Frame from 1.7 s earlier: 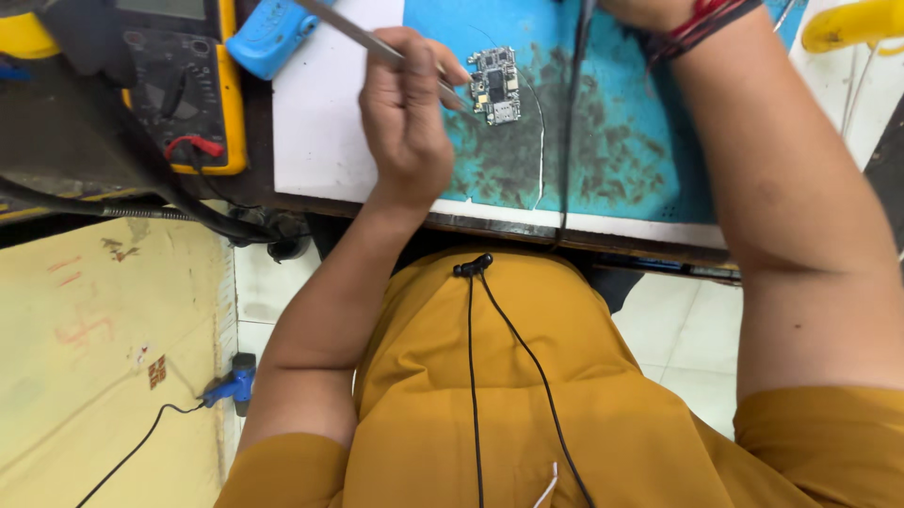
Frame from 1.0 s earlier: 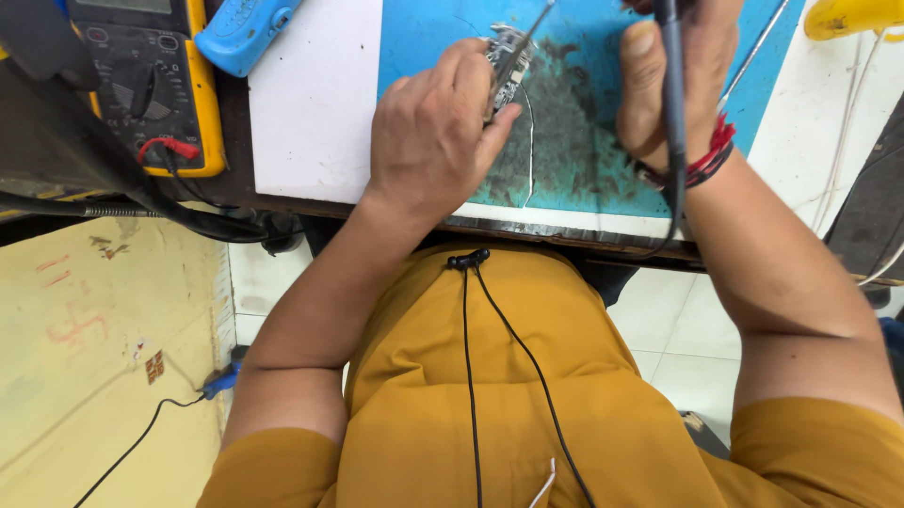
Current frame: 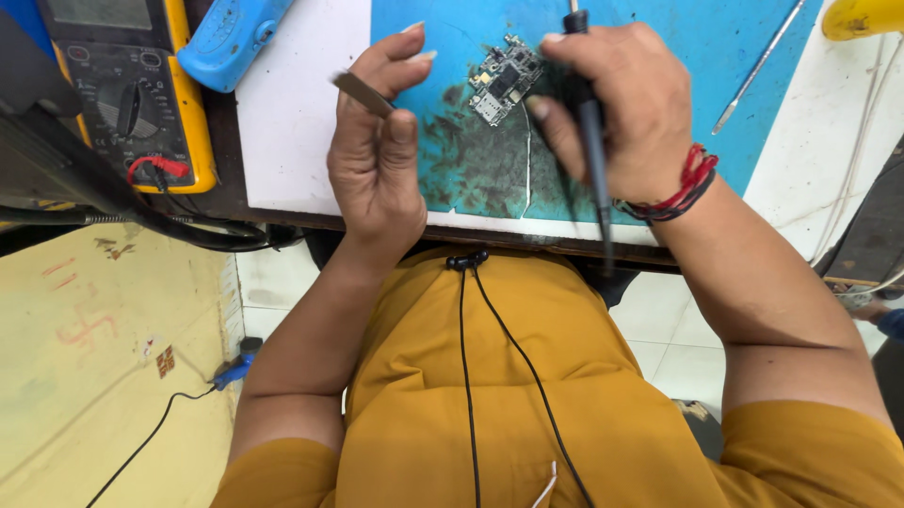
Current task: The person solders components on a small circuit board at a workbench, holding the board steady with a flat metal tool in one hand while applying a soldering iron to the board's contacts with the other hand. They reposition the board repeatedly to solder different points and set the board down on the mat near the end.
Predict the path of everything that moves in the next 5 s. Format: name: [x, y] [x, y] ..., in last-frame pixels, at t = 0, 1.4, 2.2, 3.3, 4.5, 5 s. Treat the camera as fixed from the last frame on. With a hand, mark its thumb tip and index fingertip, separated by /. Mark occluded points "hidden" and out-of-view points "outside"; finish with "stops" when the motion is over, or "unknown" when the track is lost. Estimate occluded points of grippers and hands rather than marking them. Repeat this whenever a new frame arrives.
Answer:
flat metal tweezers: [373, 99] [393, 89] [416, 94] stops
soldering iron: [589, 113] [635, 163] [618, 170] stops
left hand: [407, 119]/[426, 74] [460, 92]/[454, 80] [475, 94]/[470, 87] stops
right hand: [550, 95]/[561, 50] [562, 128]/[569, 119] [550, 141]/[554, 130] stops

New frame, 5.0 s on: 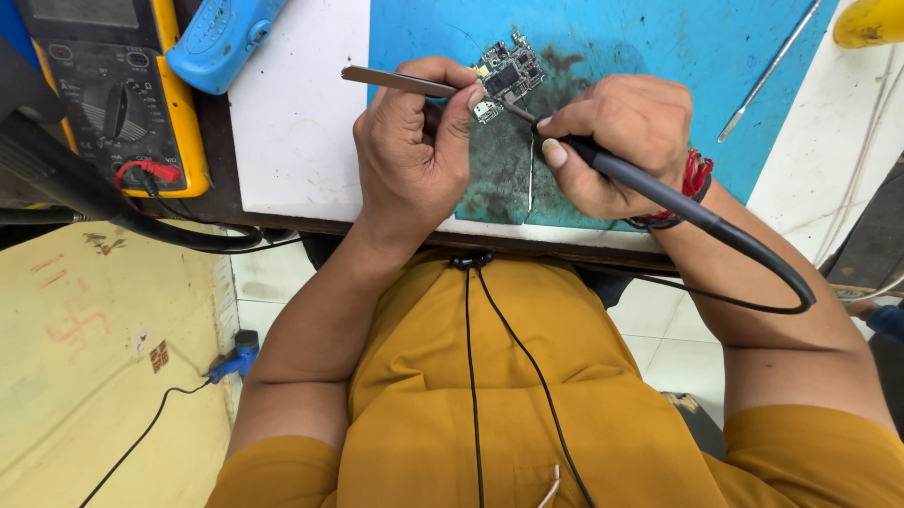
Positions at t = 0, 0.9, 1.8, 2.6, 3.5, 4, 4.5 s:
soldering iron: [623, 171] [624, 170] [624, 172] [625, 174] [553, 128] [601, 116] [620, 159]
right hand: [555, 138]/[557, 128] [556, 135]/[558, 125] [556, 138]/[560, 128] [559, 137]/[561, 128] [546, 107]/[522, 57] [550, 111]/[594, 21] [551, 123]/[561, 116]

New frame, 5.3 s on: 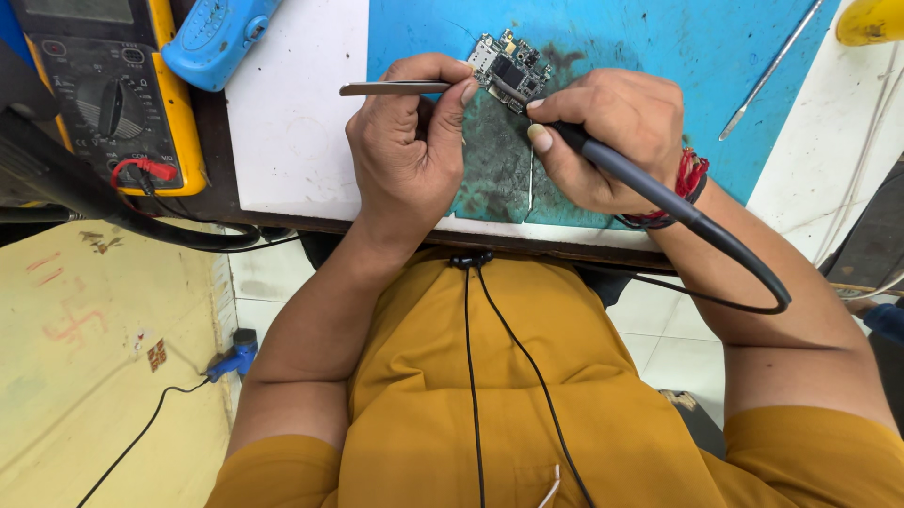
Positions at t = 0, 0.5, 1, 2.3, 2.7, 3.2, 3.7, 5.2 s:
small circuit board: [508, 71] [510, 71] [504, 81] [516, 86] [517, 86] [517, 86] [518, 88] [505, 75]
soldering iron: [605, 157] [607, 159] [554, 137] [616, 159] [615, 161] [615, 165] [608, 164] [607, 125]
right hand: [533, 122]/[544, 110] [542, 122]/[545, 110] [522, 129]/[522, 71] [544, 131]/[553, 117] [545, 132]/[555, 120] [545, 131]/[554, 122] [544, 134]/[551, 123] [547, 99]/[566, 40]

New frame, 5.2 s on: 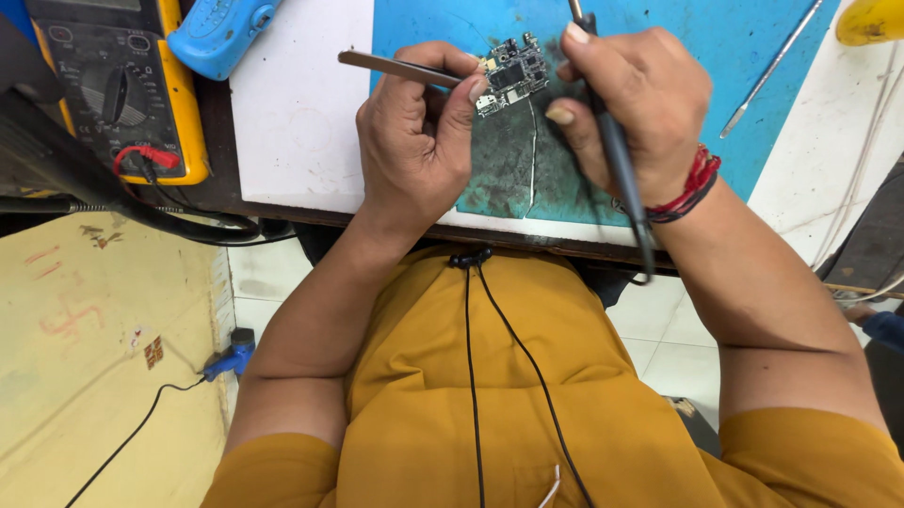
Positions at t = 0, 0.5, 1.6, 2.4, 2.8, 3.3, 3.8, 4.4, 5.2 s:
flat metal tweezers: [412, 72] [412, 73] [416, 73] [416, 74] [416, 73] [414, 73] [413, 73] [413, 72] [425, 56]
soldering iron: [610, 127] [654, 152] [621, 178] [622, 178] [624, 176] [638, 132] [638, 128] [639, 129] [634, 61]
right hand: [550, 100]/[571, 42] [579, 118]/[594, 98] [554, 143]/[559, 138] [554, 145]/[557, 138] [553, 144]/[558, 137] [562, 109]/[567, 116] [560, 104]/[567, 114] [561, 104]/[571, 114] [612, 27]/[624, 22]

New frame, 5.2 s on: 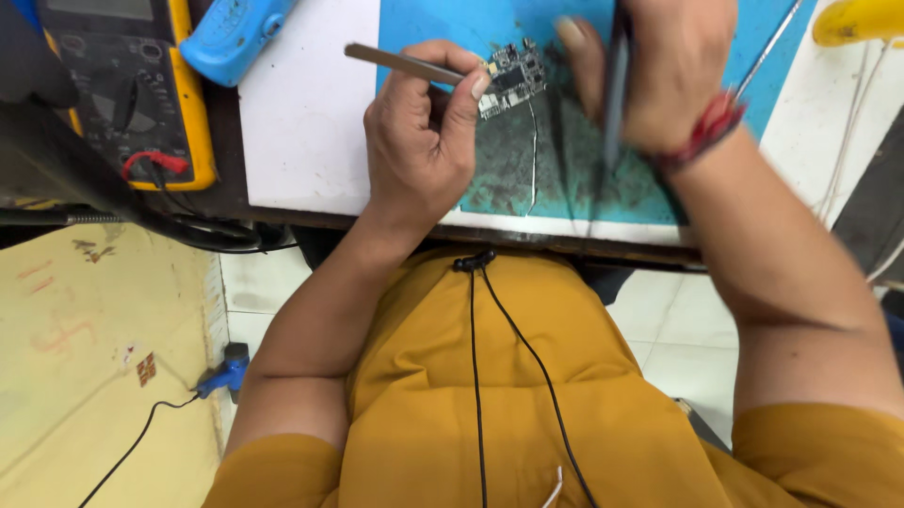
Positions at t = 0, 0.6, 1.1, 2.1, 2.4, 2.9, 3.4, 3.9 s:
small circuit board: [510, 79] [538, 39] [502, 61] [505, 69] [506, 74] [507, 77] stops
flat metal tweezers: [418, 68] [424, 19] [355, 51] [407, 52] [423, 71] [440, 79] stops
soldering iron: [617, 71] [575, 79] [534, 88] [636, 172] [601, 179] [620, 177] [619, 181] [613, 184]
left hand: [479, 72]/[470, 65] [492, 22]/[482, 3] [409, 43]/[399, 29] [480, 65]/[468, 55] [490, 79]/[478, 71] [498, 84]/[489, 77] stops

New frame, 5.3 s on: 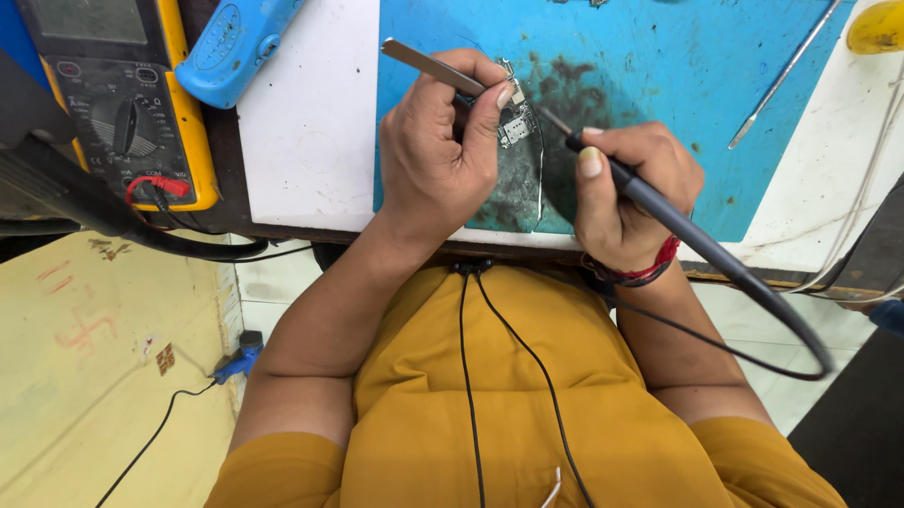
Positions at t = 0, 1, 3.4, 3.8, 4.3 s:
small circuit board: [510, 104] [512, 104] [488, 82] [498, 91] [503, 97]
flat metal tweezers: [445, 73] [447, 70] hidden [417, 64] [437, 70]
soldering iron: [643, 195] [624, 204] [610, 161] [639, 171] [631, 174]
left hand: [504, 82]/[496, 79] [507, 81]/[496, 80] outside [490, 68]/[484, 60] [497, 79]/[492, 75]
right hand: [585, 142]/[597, 136] [568, 147]/[575, 148] [559, 114]/[595, 92] [585, 126]/[594, 120] [572, 132]/[586, 129]

